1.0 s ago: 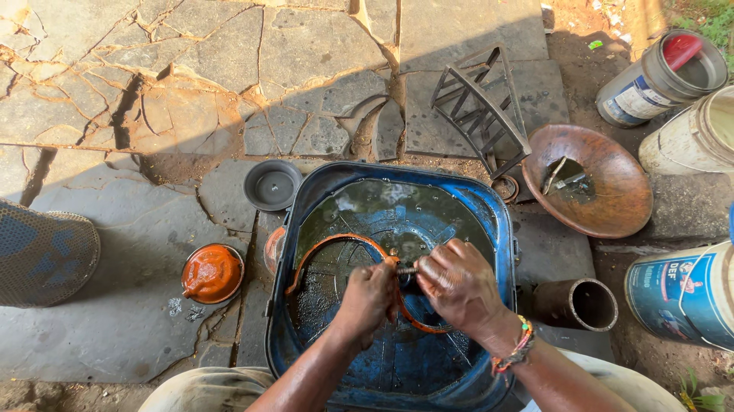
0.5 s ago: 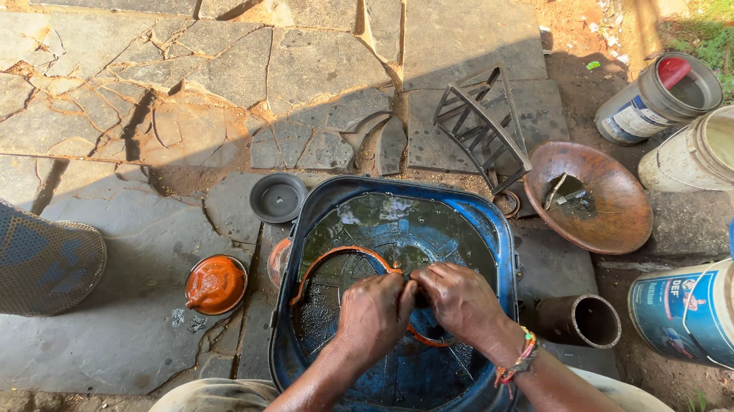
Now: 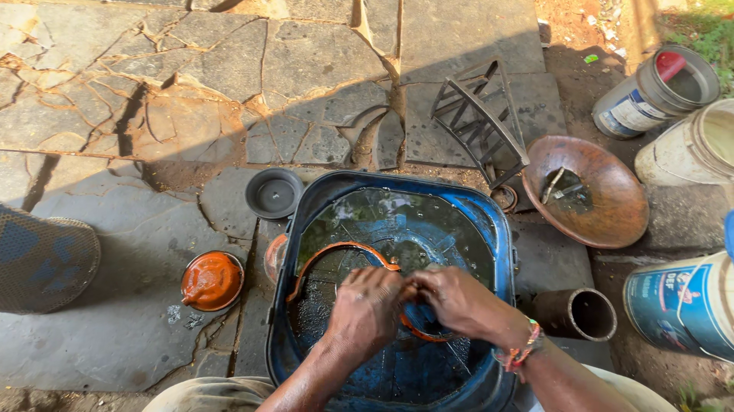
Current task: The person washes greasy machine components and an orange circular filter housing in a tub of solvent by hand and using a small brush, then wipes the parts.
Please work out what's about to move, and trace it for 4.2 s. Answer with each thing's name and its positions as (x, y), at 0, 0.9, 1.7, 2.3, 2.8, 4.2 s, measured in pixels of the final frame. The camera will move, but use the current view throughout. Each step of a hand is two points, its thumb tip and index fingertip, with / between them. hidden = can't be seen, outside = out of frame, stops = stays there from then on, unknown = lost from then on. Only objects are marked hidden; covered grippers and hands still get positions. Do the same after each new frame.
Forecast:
small dark scrubbing wad: hidden hidden (427, 287) (430, 283) (428, 265) (411, 262)
left hand: (407, 289)/(395, 289) (382, 255)/(383, 286) (380, 257)/(380, 285) (376, 254)/(378, 283) (386, 263)/(383, 280) (379, 251)/(383, 264)
right hand: (419, 293)/(406, 288) (408, 283)/(412, 272) (418, 276)/(412, 263) (423, 267)/(420, 260) (426, 255)/(421, 247) (419, 277)/(407, 264)

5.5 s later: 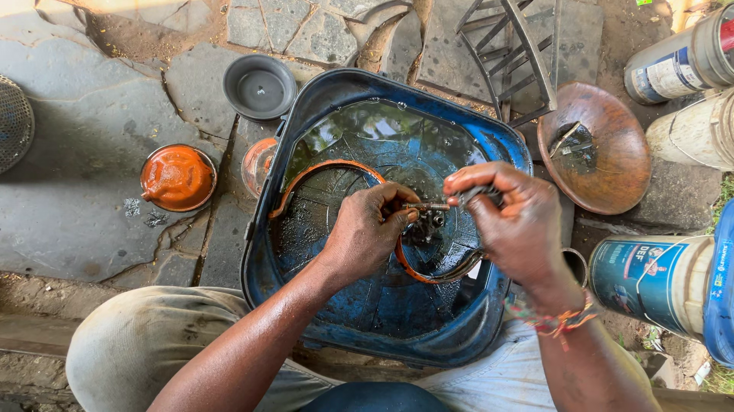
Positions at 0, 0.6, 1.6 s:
small dark scrubbing wad: (477, 196) (433, 207) (463, 187)
left hand: (414, 216)/(415, 205) (410, 203)/(413, 190) (400, 193)/(401, 200)
right hand: (462, 197)/(453, 185) (424, 207)/(423, 196) (456, 193)/(452, 177)

